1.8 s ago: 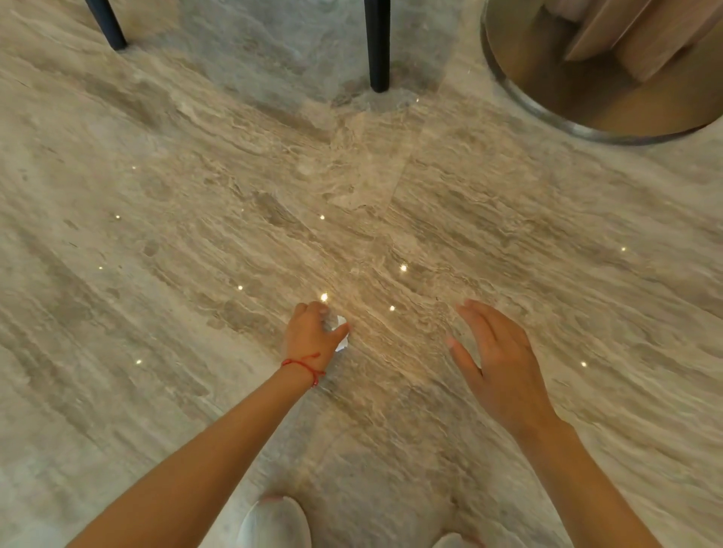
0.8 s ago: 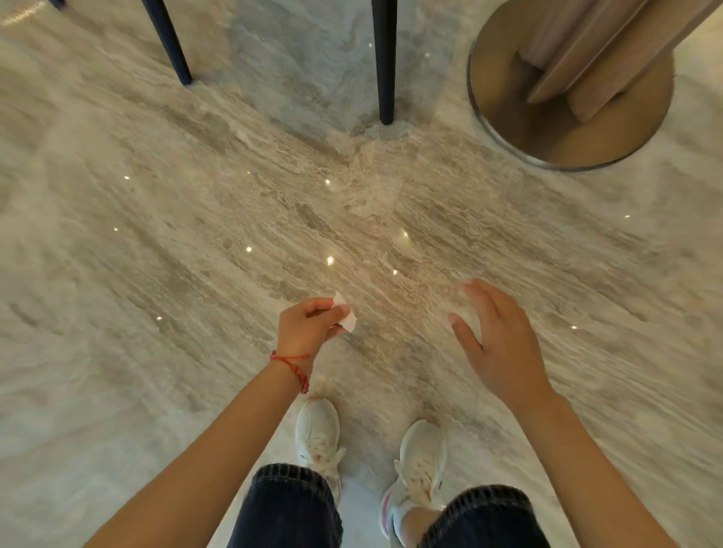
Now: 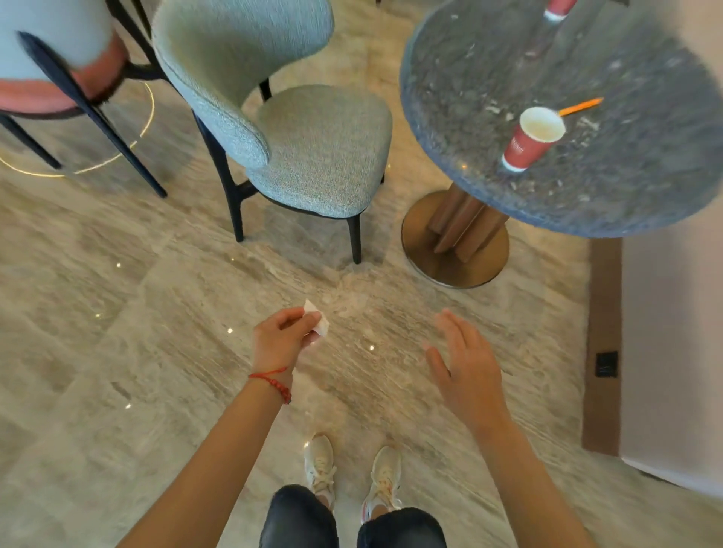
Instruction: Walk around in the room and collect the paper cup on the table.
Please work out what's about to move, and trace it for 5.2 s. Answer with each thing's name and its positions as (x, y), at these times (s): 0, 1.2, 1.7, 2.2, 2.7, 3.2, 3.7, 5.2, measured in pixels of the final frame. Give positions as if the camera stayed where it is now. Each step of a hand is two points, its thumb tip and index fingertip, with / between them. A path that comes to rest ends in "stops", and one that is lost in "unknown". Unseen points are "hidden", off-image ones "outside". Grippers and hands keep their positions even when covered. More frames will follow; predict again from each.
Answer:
crumpled white paper ball: (316, 320) (478, 172) (480, 119) (482, 107) (485, 104) (439, 119) (323, 188) outside
red paper cup: (532, 140) (532, 140) (532, 140) (534, 140) (539, 134) (522, 121) (397, 148) (36, 87)
left hand: (316, 313)/(312, 311) (466, 178)/(463, 176) (472, 132)/(467, 132) (472, 130)/(475, 122) (474, 126)/(476, 119) (426, 136)/(425, 130) (320, 203)/(318, 201) outside
right hand: (425, 340)/(437, 316) (538, 224)/(556, 199) (528, 164)/(561, 151) (502, 155)/(550, 133) (514, 139)/(549, 125) (509, 130)/(528, 109) (394, 157)/(390, 141) (20, 92)/(32, 81)

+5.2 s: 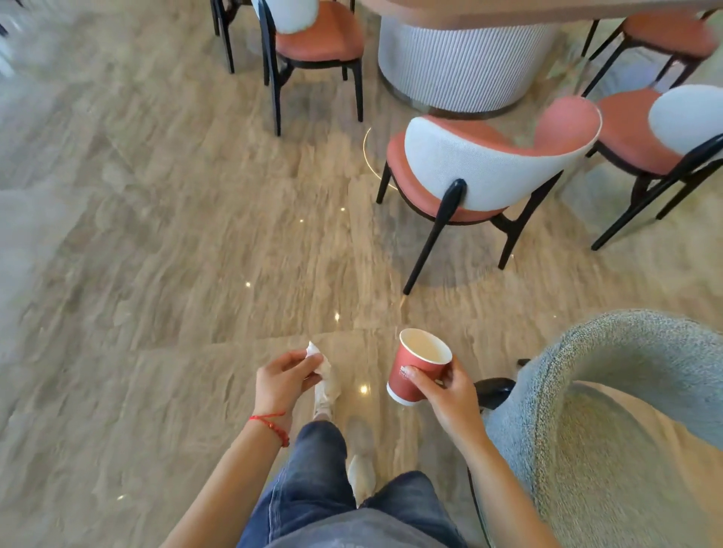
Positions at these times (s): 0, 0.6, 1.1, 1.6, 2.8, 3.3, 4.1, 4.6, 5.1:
crumpled white paper ball: (319, 360) (368, 180) (478, 146) (594, 141) outside outside outside outside outside
red paper cup: (417, 366) (443, 205) (530, 179) (638, 197) outside outside outside outside outside
left hand: (318, 355)/(318, 357) (372, 178)/(370, 182) (479, 144)/(479, 142) (599, 137)/(596, 139) outside outside outside outside outside
right hand: (403, 371)/(421, 347) (428, 202)/(454, 205) (519, 175)/(542, 182) (627, 191)/(652, 206) outside outside outside outside outside

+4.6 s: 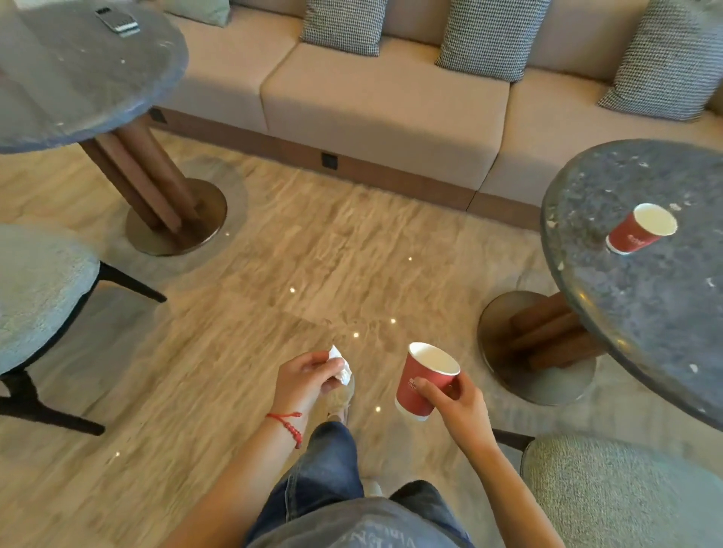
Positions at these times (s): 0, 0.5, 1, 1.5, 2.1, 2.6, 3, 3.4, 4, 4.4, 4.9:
crumpled white paper ball: (340, 365) (387, 244) (495, 228) (576, 215) (590, 204) (579, 207) (572, 205) (565, 193) (524, 176) (468, 157) (367, 129)
red paper cup: (425, 380) (446, 277) (542, 274) (644, 245) (670, 222) (640, 237) (631, 244) (625, 218) (586, 189) (519, 152) (410, 106)
red paper cup: (641, 228) (641, 228) (641, 228) (641, 228) (641, 228) (641, 228) (628, 240) (620, 212) (585, 189) (520, 153) (412, 106)
left hand: (342, 362)/(341, 359) (389, 243)/(388, 241) (496, 233)/(499, 229) (582, 211)/(576, 211) (595, 202)/(594, 199) (585, 204)/(582, 203) (578, 203)/(575, 202) (572, 189)/(566, 190) (526, 176)/(525, 175) (468, 158)/(474, 152) (366, 127)/(365, 125)
right hand: (417, 381)/(434, 361) (438, 275)/(458, 269) (530, 273)/(551, 269) (631, 245)/(658, 243) (644, 219)/(687, 222) (612, 234)/(659, 237) (605, 237)/(646, 247) (610, 217)/(635, 215) (582, 190)/(588, 183) (513, 156)/(521, 144) (406, 113)/(408, 99)

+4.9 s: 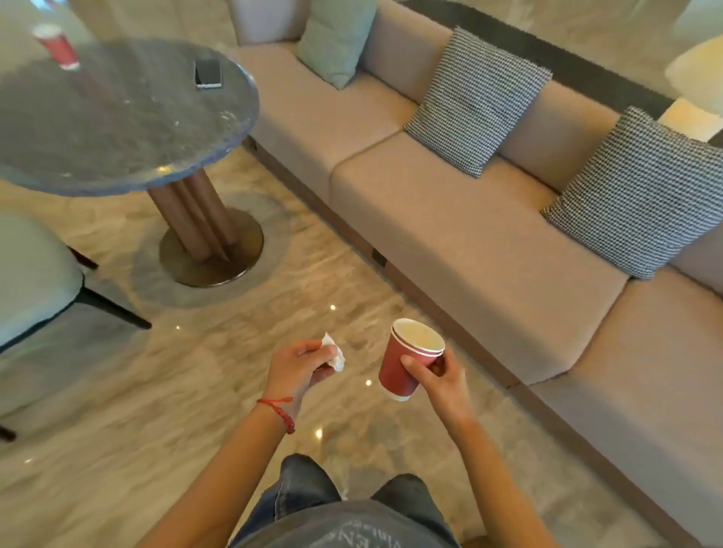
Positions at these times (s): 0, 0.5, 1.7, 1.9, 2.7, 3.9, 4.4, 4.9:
crumpled white paper ball: (333, 354) (265, 286) (38, 264) outside outside outside outside outside
red paper cup: (411, 351) (321, 259) (74, 210) (10, 240) outside outside outside outside
red paper cup: (406, 367) (322, 272) (86, 220) (26, 248) outside outside outside outside
left hand: (335, 349)/(333, 346) (262, 282)/(259, 284) (30, 260)/(32, 263) outside outside outside outside outside
right hand: (401, 361)/(414, 339) (315, 269)/(320, 247) (73, 220)/(63, 201) (7, 246)/outside outside outside outside outside

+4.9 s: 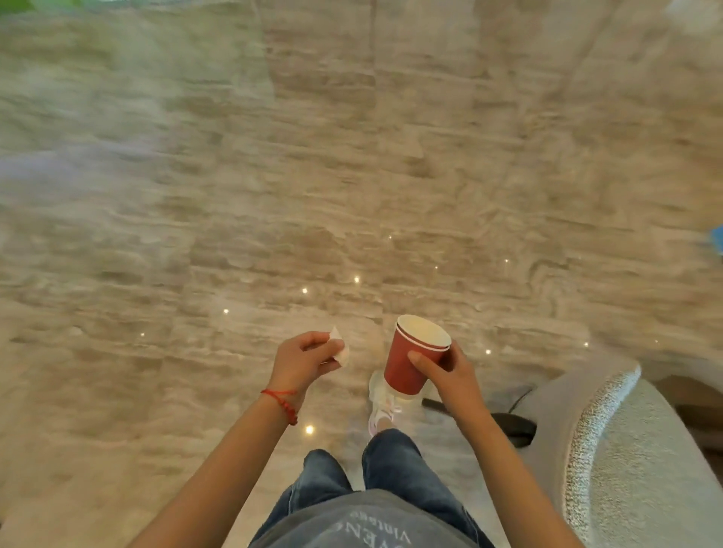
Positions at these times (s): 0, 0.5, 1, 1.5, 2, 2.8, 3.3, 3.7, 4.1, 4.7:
crumpled white paper ball: (340, 347) (419, 200) (506, 142) (589, 160) (693, 184) outside outside outside outside outside
red paper cup: (418, 348) (481, 205) (549, 166) (622, 199) outside outside outside outside outside outside
red paper cup: (412, 363) (474, 216) (540, 173) (609, 199) (719, 217) outside outside outside outside outside
left hand: (341, 342)/(340, 339) (421, 197)/(420, 195) (508, 142)/(509, 138) (589, 161)/(592, 159) (698, 182)/(696, 183) outside outside outside outside outside
right hand: (407, 355)/(423, 332) (472, 209)/(483, 195) (540, 165)/(556, 160) (613, 195)/(632, 199) outside outside outside outside outside outside

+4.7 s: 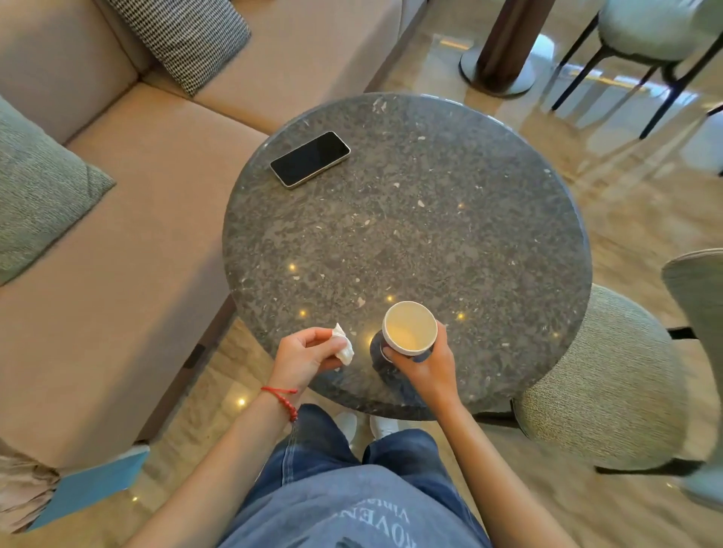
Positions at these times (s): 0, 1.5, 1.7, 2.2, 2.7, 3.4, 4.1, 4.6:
crumpled white paper ball: (342, 345) outside outside outside outside outside outside outside
red paper cup: (409, 329) outside outside outside outside hidden hidden outside
red paper cup: (407, 339) outside outside outside outside outside hidden outside
red paper cup: (403, 348) outside outside outside outside outside hidden outside
left hand: (345, 340)/(345, 337) outside outside outside outside outside outside outside
right hand: (382, 352)/(418, 316) outside outside outside outside outside unknown

